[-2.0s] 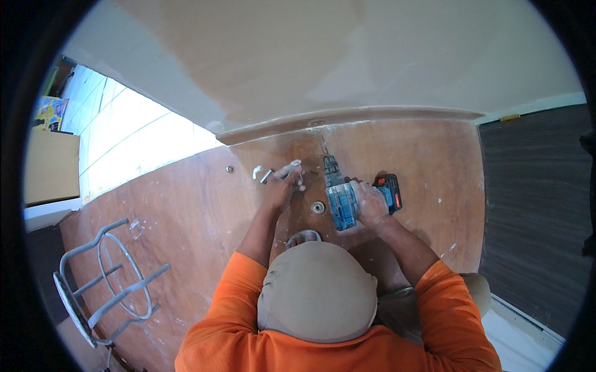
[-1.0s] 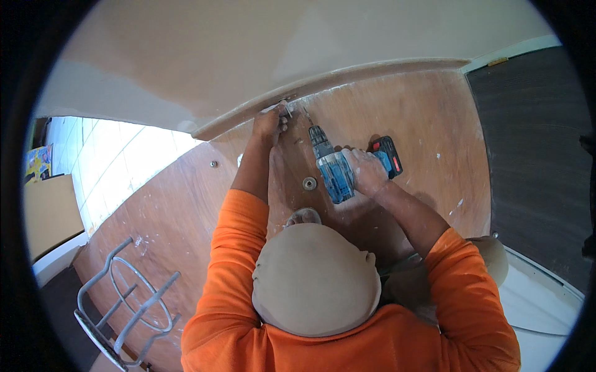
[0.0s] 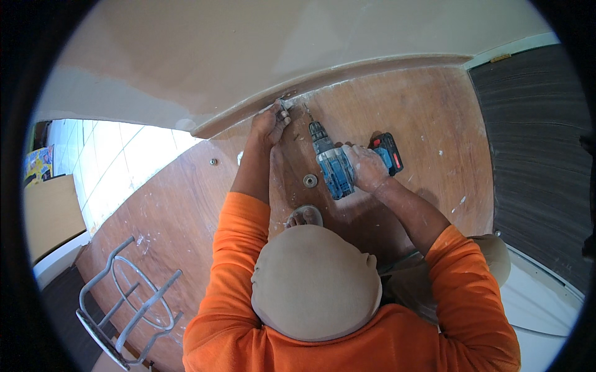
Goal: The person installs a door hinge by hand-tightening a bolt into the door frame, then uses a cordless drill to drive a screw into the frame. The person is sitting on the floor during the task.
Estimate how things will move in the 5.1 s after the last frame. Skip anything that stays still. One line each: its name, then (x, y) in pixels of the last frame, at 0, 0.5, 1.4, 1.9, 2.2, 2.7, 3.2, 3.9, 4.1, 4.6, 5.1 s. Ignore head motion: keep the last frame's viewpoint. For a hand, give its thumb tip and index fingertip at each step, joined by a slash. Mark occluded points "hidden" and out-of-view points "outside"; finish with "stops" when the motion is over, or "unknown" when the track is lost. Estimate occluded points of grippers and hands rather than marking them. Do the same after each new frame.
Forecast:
blue cordless drill: (335, 166) (335, 168) (337, 168) (336, 167) (337, 167) (337, 167) (337, 167) (328, 162) stops
right hand: (353, 166)/(347, 147) (353, 165)/(347, 148) (354, 167)/(347, 147) (355, 168)/(348, 147) (355, 169)/(349, 148) (354, 169)/(349, 147) (352, 170)/(348, 147) (347, 162)/(340, 142) stops

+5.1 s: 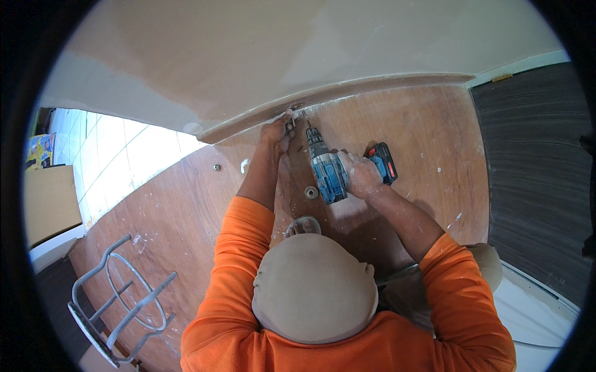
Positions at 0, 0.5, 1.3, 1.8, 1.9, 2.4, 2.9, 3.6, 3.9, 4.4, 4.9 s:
right hand: (346, 175)/(341, 152) (345, 177)/(341, 154) (344, 176)/(339, 154) (343, 173)/(336, 151) (344, 172)/(336, 151) (343, 172)/(336, 150) (344, 171)/(335, 149) (343, 169)/(334, 146) (343, 165)/(336, 147) stops

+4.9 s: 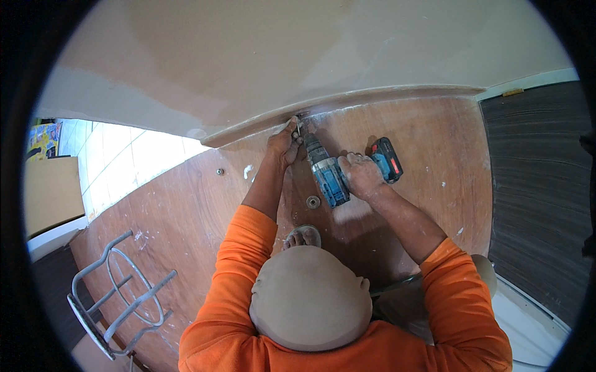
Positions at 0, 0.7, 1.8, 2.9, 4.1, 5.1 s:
blue cordless drill: (330, 176) (338, 182) (345, 190) (340, 194) (339, 190) (334, 184)
small metal door fitting: (297, 130) (296, 129) (298, 126) (284, 140) (280, 136) (295, 126)
left hand: (295, 117)/(297, 124) (292, 121)/(296, 129) (299, 130)/(292, 132) (305, 133)/(308, 128) (289, 134)/(278, 138) (289, 117)/(294, 116)
right hand: (348, 172)/(345, 161) (357, 180)/(350, 162) (364, 193)/(359, 172) (357, 193)/(351, 172) (358, 188)/(353, 169) (355, 185)/(349, 162)

